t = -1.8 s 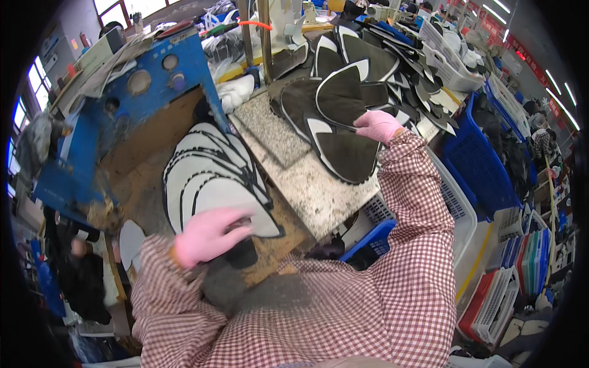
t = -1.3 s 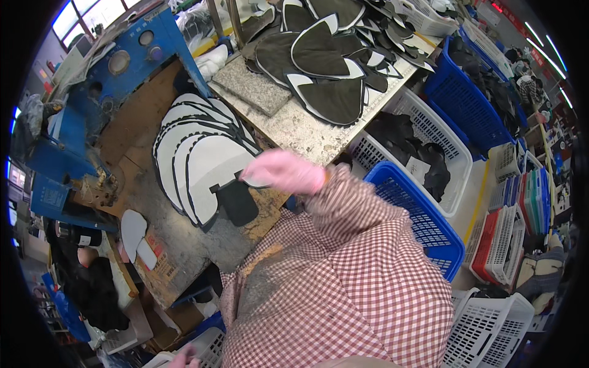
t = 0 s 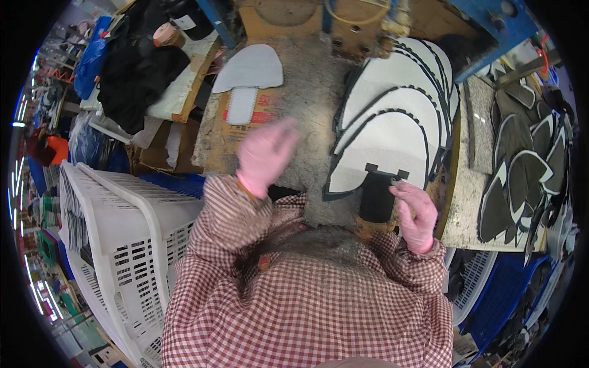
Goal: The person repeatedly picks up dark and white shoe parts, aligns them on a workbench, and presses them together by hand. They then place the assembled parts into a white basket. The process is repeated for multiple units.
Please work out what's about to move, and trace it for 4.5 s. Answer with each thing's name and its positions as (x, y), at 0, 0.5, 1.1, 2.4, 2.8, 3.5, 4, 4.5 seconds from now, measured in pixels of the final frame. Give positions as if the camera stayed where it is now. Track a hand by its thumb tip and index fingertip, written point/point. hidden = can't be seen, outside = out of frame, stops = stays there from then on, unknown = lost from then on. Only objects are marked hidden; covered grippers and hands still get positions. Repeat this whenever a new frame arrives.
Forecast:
olive and pale grey shoe lining with tongue: (248, 74) (259, 96) (293, 138) (324, 72) (307, 31) (308, 127) (393, 170) (384, 154)
left hand: (299, 140)/(291, 123) (248, 139)/(249, 123) (280, 185)/(284, 169) (311, 129)/(318, 122) (309, 80)/(317, 81) (303, 163)/(300, 144) (363, 176)/(353, 150) (358, 158)/(346, 127)
right hand: (396, 200)/(395, 189) (313, 109)/(303, 112) (313, 120)/(315, 105) (356, 78)/(342, 77) (363, 40)/(342, 36) (363, 190)/(360, 149) (417, 185)/(414, 175) (402, 166)/(405, 162)

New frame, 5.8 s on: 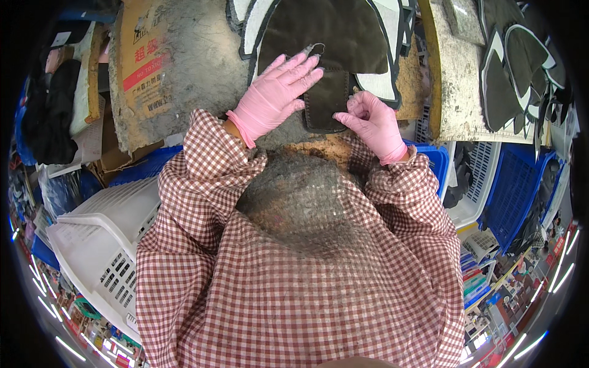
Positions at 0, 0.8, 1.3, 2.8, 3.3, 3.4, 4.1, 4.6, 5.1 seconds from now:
olive and pale grey shoe lining with tongue: (324, 44) (330, 49) (324, 74) (325, 49) (299, 47) (314, 42) (329, 42) (317, 41) (324, 54)
left hand: (299, 103)/(323, 71) (317, 137)/(334, 122) (321, 132)/(334, 118) (317, 143)/(335, 133) (319, 149)/(331, 138) (320, 149)/(333, 136) (312, 86)/(271, 50) (300, 93)/(299, 68) (299, 110)/(279, 69)
right hand: (337, 118)/(350, 112) (344, 108)/(360, 90) (351, 95)/(342, 78) (354, 59)/(357, 47) (307, 102)/(315, 50) (319, 85)/(332, 42) (323, 108)/(329, 69) (316, 104)/(323, 61) (358, 88)/(366, 69)

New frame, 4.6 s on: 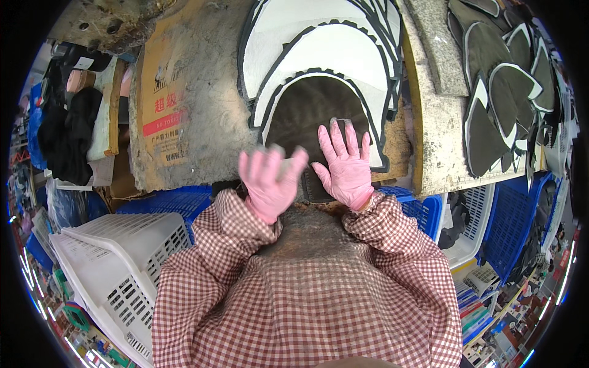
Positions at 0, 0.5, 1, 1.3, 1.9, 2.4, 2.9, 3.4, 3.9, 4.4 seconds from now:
olive and pale grey shoe lining with tongue: (316, 118) (320, 133) (545, 122) hidden hidden hidden hidden hidden hidden hidden
white shoe upper with black trim: (318, 115) (320, 125) (545, 122) hidden hidden hidden hidden hidden hidden hidden
stack of olive and grey shoe linings: hidden hidden hidden hidden hidden (125, 289) (152, 258) (167, 250) (175, 257) (138, 279)
left hand: (301, 159)/(301, 140) (300, 171)/(284, 135) (299, 201)/(278, 162) (250, 241)/(238, 232) outside (104, 299)/(101, 291) (134, 243)/(129, 232) (157, 238)/(156, 229) (171, 261)/(174, 253) (148, 280)/(145, 269)
right hand: (315, 166)/(321, 128) (350, 155)/(358, 135) (447, 183)/(494, 114) (282, 241)/(251, 206) (189, 220)/(175, 220) (165, 229)/(153, 221) (154, 230)/(146, 236) (160, 235)/(148, 239) (163, 235)/(151, 239) (160, 249)/(144, 253)

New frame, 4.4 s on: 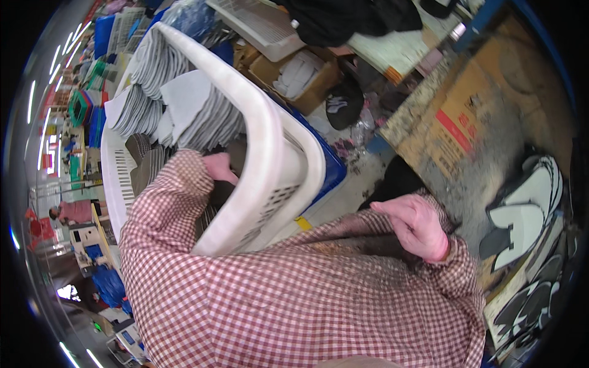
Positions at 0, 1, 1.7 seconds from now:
stack of olive and grey shoe linings: (230, 170) (490, 213) (457, 66)
left hand: (240, 181)/(239, 165) (460, 252)/(475, 222) (441, 123)/(440, 100)
right hand: (393, 217)/(378, 206) (444, 259)/(459, 189) (463, 219)/(450, 210)

